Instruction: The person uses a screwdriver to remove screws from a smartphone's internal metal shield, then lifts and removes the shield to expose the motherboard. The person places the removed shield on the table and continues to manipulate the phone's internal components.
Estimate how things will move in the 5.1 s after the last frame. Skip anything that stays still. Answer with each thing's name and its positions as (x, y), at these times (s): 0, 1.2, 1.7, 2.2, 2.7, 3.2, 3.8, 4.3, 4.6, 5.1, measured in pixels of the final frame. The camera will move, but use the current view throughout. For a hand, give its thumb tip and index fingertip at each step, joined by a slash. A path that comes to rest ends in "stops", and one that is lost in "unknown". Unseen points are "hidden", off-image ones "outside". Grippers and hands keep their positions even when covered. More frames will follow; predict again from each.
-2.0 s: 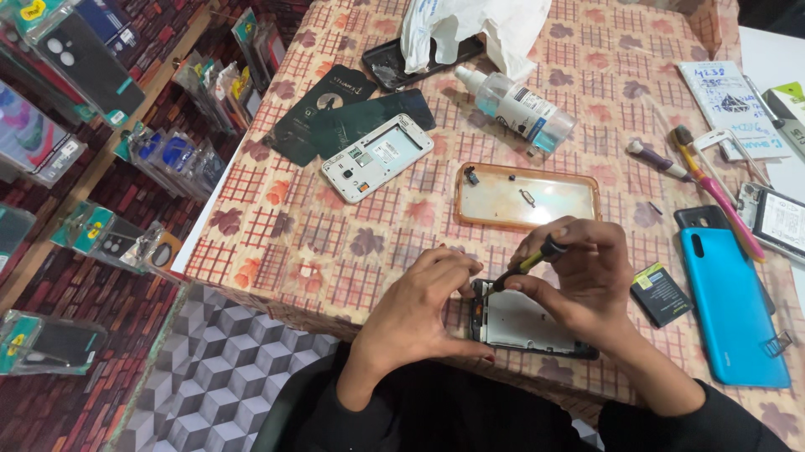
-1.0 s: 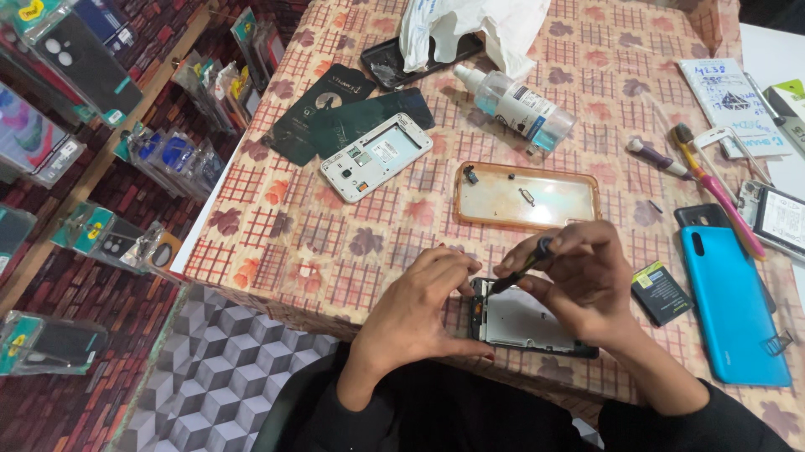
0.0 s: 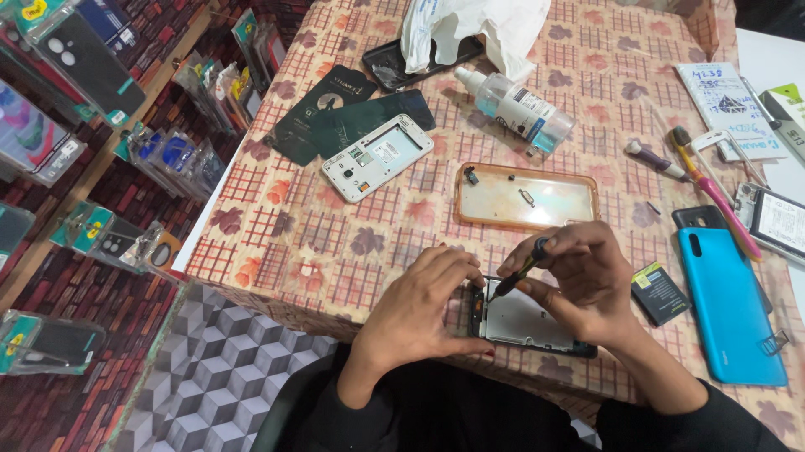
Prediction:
black and yellow screwdriver: (518, 272) (491, 285) (485, 285) (465, 279) (465, 278) (451, 264) (363, 277) (310, 276) (288, 249) (298, 236)
opened black smartphone with metal shield: (533, 318) (510, 321) (502, 318) (486, 316) (482, 308) (469, 306) (394, 316) (348, 313) (327, 286) (332, 279)
left hand: (491, 355)/(471, 278) (467, 357)/(459, 296) (461, 355)/(451, 294) (444, 356)/(435, 291) (441, 346)/(434, 285) (427, 343)/(422, 283) (352, 352)/(354, 288) (307, 352)/(315, 288) (285, 325)/(295, 266) (291, 315)/(299, 260)
right hand: (526, 287)/(549, 249) (501, 294)/(521, 269) (486, 305)/(513, 267) (472, 308)/(495, 266) (473, 293)/(488, 263) (466, 267)/(484, 241) (379, 279)/(390, 254) (324, 286)/(330, 261) (291, 278)/(296, 233) (303, 259)/(306, 216)

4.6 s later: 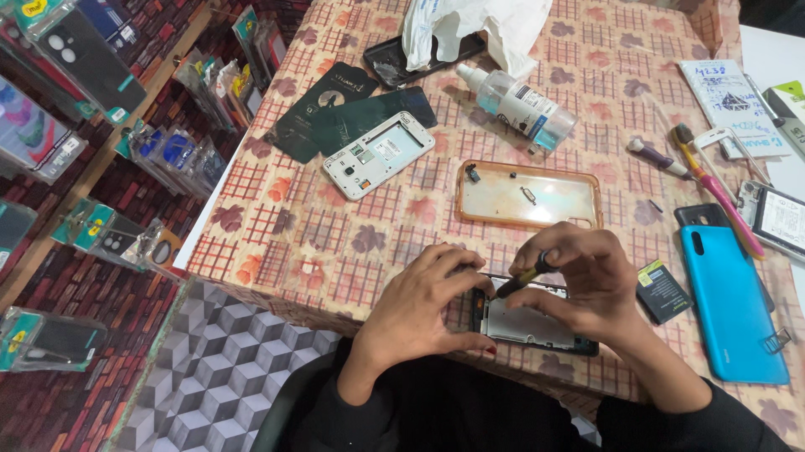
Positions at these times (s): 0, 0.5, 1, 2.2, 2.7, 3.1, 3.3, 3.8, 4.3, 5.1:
black and yellow screwdriver: (522, 279) (525, 264) (501, 238) (442, 243) (415, 235) (366, 223) (367, 215) (376, 234) (390, 250) (392, 268)
opened black smartphone with metal shield: (533, 315) (535, 309) (520, 286) (475, 286) (458, 280) (413, 267) (412, 259) (425, 268) (432, 283) (430, 297)
left hand: (493, 359)/(483, 291) (494, 347)/(482, 284) (480, 302)/(471, 259) (415, 269)/(427, 246) (396, 304)/(405, 237) (355, 285)/(367, 222) (357, 275)/(367, 215) (372, 284)/(379, 227) (382, 302)/(393, 246) (381, 316)/(391, 264)
right hand: (514, 309)/(550, 263) (521, 287)/(550, 244) (511, 262)/(536, 224) (454, 251)/(472, 218) (416, 253)/(425, 218) (372, 243)/(379, 207) (373, 234)/(384, 198) (380, 252)/(384, 222) (394, 263)/(405, 235) (395, 279)/(407, 252)

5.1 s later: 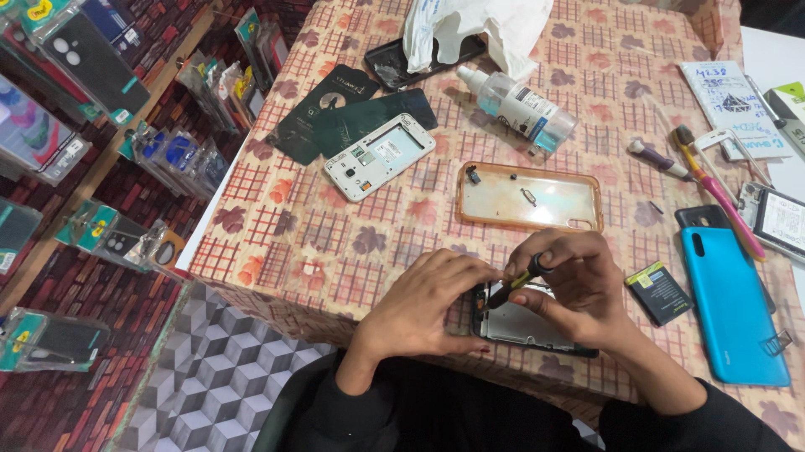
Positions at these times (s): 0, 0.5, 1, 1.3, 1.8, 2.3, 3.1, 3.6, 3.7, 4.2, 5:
black and yellow screwdriver: (516, 282) (524, 275) (540, 280) (540, 278) (553, 241) (576, 241) (564, 236) (558, 237) (553, 237) (554, 241) (572, 257)
opened black smartphone with metal shield: (533, 318) (537, 314) (538, 322) (537, 320) (533, 312) (533, 312) (561, 303) (559, 298) (561, 297) (563, 296) (565, 311)
left hand: (487, 351)/(495, 273) (495, 348)/(499, 269) (497, 336)/(489, 303) (487, 321)/(479, 309) (483, 235)/(480, 230) (503, 224)/(493, 218) (524, 336)/(513, 256) (523, 334)/(511, 250) (525, 335)/(512, 249) (521, 333)/(518, 247) (525, 353)/(516, 272)
right hand: (517, 299)/(548, 259) (523, 290)/(554, 250) (543, 291)/(585, 251) (543, 288)/(583, 249) (562, 235)/(614, 213) (581, 251)/(638, 203) (559, 252)/(608, 208) (548, 263)/(605, 219) (539, 266)/(593, 220) (551, 267)/(576, 219) (563, 280)/(610, 233)

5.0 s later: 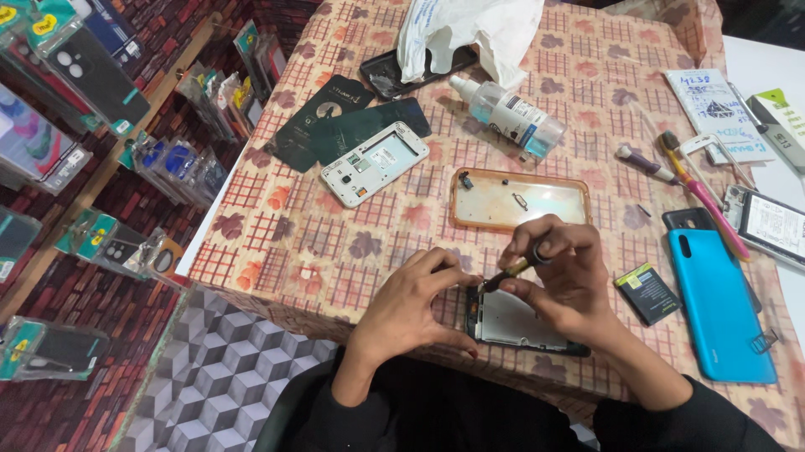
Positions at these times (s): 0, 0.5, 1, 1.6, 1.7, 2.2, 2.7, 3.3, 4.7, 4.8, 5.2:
right hand: (507, 288)/(539, 248) (520, 275)/(547, 245) (512, 279)/(539, 247) (513, 279)/(538, 248) (513, 280)/(538, 249) (512, 288)/(538, 256) (504, 291)/(531, 252) (511, 288)/(539, 250) (502, 285)/(530, 244) stops

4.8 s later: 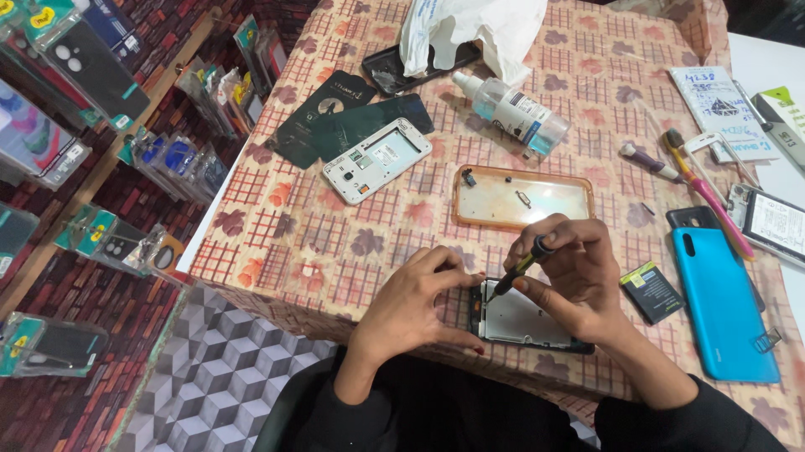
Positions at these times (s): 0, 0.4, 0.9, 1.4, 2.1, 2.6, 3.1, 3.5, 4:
black and yellow screwdriver: (517, 270) (521, 268) (519, 269) (520, 292) (519, 302) (540, 296) (567, 288) (565, 304) (580, 290)
opened black smartphone with metal shield: (531, 315) (532, 314) (532, 314) (532, 322) (533, 334) (537, 344) (542, 350) (548, 358) (546, 356)
left hand: (483, 354)/(476, 283) (482, 354)/(477, 281) (484, 354)/(477, 279) (484, 359)/(479, 285) (488, 367)/(482, 305) (486, 337)/(484, 324) (474, 346)/(481, 336) (493, 349)/(489, 333) (537, 405)/(520, 316)
right hand: (518, 288)/(549, 246) (521, 284)/(554, 242) (519, 286)/(550, 244) (526, 306)/(544, 271) (530, 311)/(549, 286) (556, 296)/(587, 268) (578, 291)/(619, 262) (577, 302)/(610, 267) (569, 288)/(603, 258)

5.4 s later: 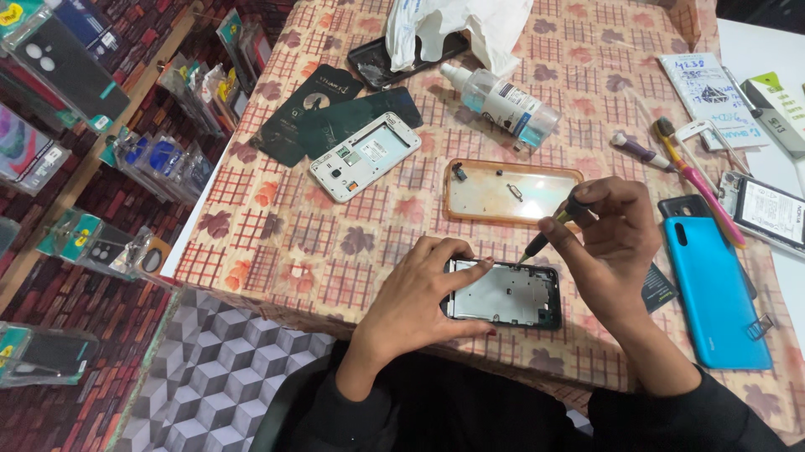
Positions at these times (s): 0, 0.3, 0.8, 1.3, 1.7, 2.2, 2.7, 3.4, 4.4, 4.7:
black and yellow screwdriver: (551, 230) (550, 232) (541, 237) (536, 239) (542, 239) (540, 232) (543, 235) (550, 231) stops
right hand: (550, 225)/(589, 196) (551, 226)/(589, 199) (538, 246)/(561, 219) (537, 259)/(558, 222) (551, 246)/(574, 211) (538, 251)/(569, 205) (545, 257)/(570, 210) (552, 239)/(578, 204) (553, 243)/(582, 205) (553, 251)/(577, 210)

